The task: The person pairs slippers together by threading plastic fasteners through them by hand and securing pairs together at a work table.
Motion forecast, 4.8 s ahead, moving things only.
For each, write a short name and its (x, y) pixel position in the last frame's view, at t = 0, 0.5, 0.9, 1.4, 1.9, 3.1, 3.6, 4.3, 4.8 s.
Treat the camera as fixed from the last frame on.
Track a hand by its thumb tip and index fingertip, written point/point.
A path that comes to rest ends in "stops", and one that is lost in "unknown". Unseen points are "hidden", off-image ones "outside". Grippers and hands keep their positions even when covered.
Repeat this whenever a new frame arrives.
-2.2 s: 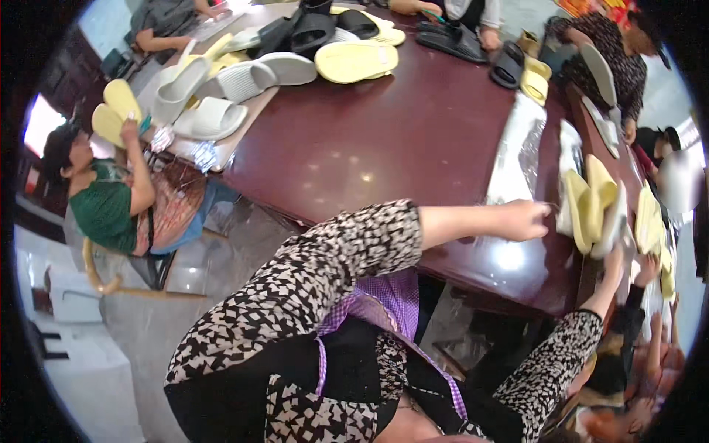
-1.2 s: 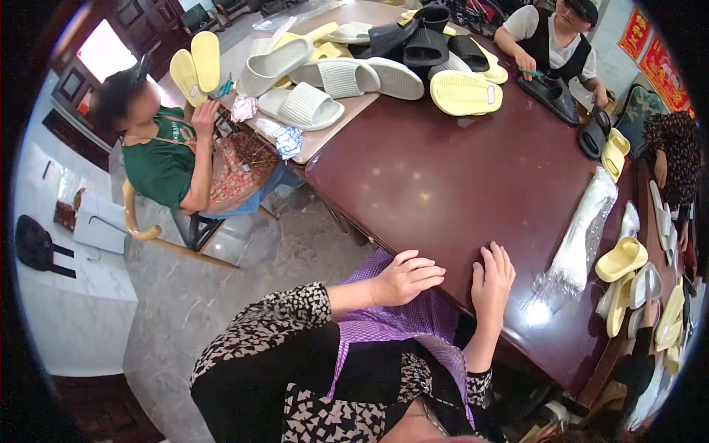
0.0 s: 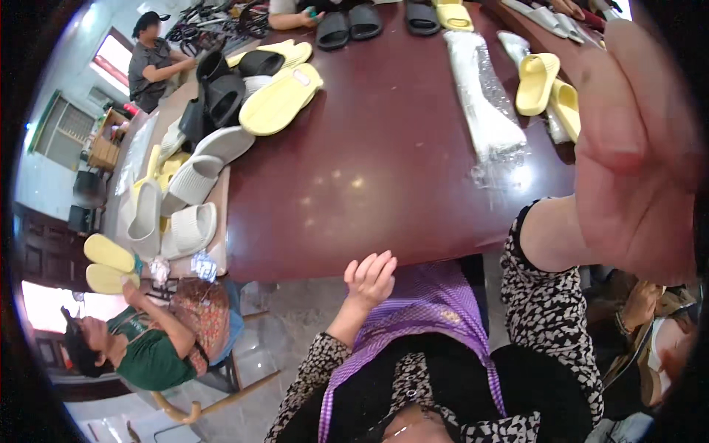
thin plastic fastener: hidden hidden hidden hidden (489, 185) (457, 219) (227, 266) (382, 243) (449, 170)
left hand: (388, 272)/(394, 260) (382, 267)/(389, 255) (382, 273)/(387, 260) (436, 246)/(446, 232) (485, 192)/(490, 184) (442, 228)/(446, 227) (256, 262)/(254, 256) (380, 246)/(383, 241) (437, 277)/(438, 272)
right hand: (655, 217)/(640, 101) (694, 177)/(660, 78) (505, 184)/(509, 174) (503, 196)/(505, 182) (493, 202)/(493, 193) (479, 159)/(476, 135) (479, 154)/(477, 131) (408, 253)/(400, 250) (448, 169)/(443, 168)

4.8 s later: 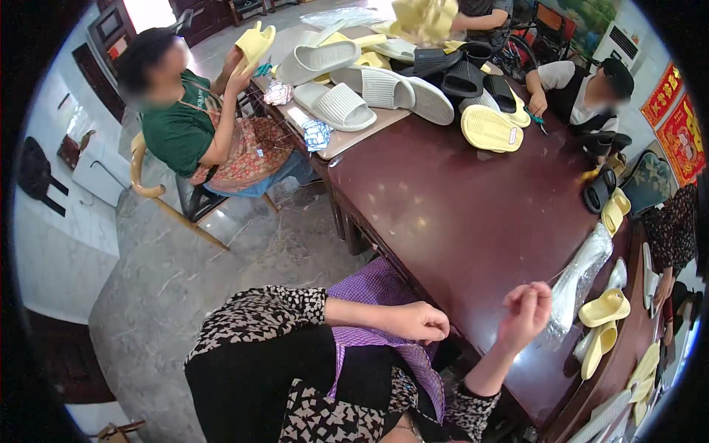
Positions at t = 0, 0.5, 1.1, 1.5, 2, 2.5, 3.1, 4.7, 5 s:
thin plastic fastener: (532, 290) (522, 285) (521, 285) (524, 284) (525, 284) (524, 282) (523, 284) (544, 256) (540, 258)
left hand: (441, 337)/(442, 335) (438, 291)/(443, 289) (432, 295)/(443, 292) (431, 295)/(441, 292) (433, 297)/(442, 293) (439, 300)/(447, 295) (440, 300)/(448, 297) (573, 267)/(588, 272) (590, 334)/(600, 343)
right hand: (531, 289)/(531, 285) (548, 274)/(547, 269) (551, 275)/(548, 271) (550, 276)/(547, 273) (549, 274)/(547, 271) (550, 275)/(548, 270) (550, 275)/(548, 272) (545, 258)/(541, 254) (548, 258)/(545, 255)

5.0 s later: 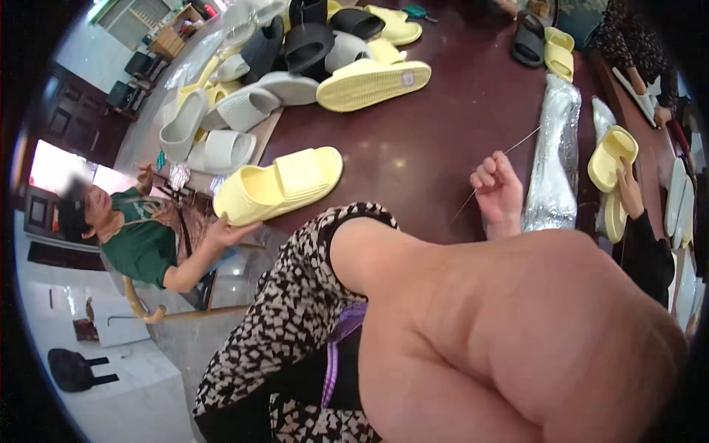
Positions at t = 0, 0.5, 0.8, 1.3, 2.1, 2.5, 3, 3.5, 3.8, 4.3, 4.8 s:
thin plastic fastener: (495, 162) (492, 167) (491, 176) (459, 164) (381, 155) (449, 166) (549, 192) (532, 192) (495, 233) (467, 288) (453, 275)
yellow slipper: (250, 196) (250, 196) (250, 196) (266, 188) (272, 194) (317, 193) (371, 219) (410, 224) stops
yellow slipper: (305, 175) (305, 175) (305, 175) (305, 175) (321, 190) (388, 199) (486, 253) (455, 260) stops
left hand: (525, 348)/(555, 350) (592, 401)/(603, 410) (573, 372)/(592, 380) (260, 192)/(238, 179) (302, 181)/(271, 161) (340, 182)/(308, 154) (353, 186)/(354, 147) (429, 205)/(439, 175) (459, 257)/(470, 252) (430, 298)/(433, 293) (427, 274)/(428, 269)
right hand: (504, 158)/(499, 155) (500, 158)/(496, 158) (504, 155)/(501, 154) (454, 163)/(450, 162) (384, 161)/(385, 159) (453, 168)/(452, 166) (547, 189)/(544, 187) (537, 178)/(532, 172) (524, 205)/(519, 199) (500, 259)/(498, 261) (484, 267)/(487, 264)

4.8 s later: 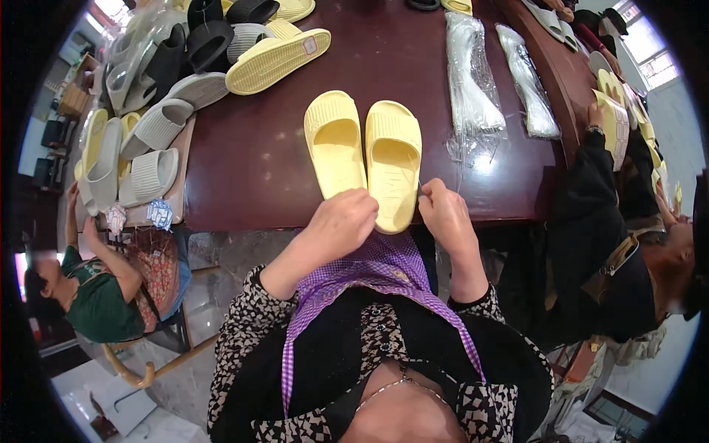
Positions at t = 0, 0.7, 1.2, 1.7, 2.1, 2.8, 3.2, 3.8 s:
thin plastic fastener: (399, 210) (394, 147) (359, 128) (330, 100) (332, 94) (341, 103) stops
left hand: (373, 216)/(371, 211) (357, 156)/(355, 155) (351, 151)/(350, 146) (351, 148)/(352, 140) (323, 100)/(325, 89) (336, 103)/(344, 99) (334, 102)/(342, 98) (333, 103)/(335, 103)
right hand: (428, 195)/(430, 192) (425, 117)/(429, 125) (377, 88)/(379, 86) (327, 94)/(328, 91) (340, 93)/(337, 89) (350, 101)/(346, 98) (352, 102)/(348, 99) (352, 106)/(350, 105)

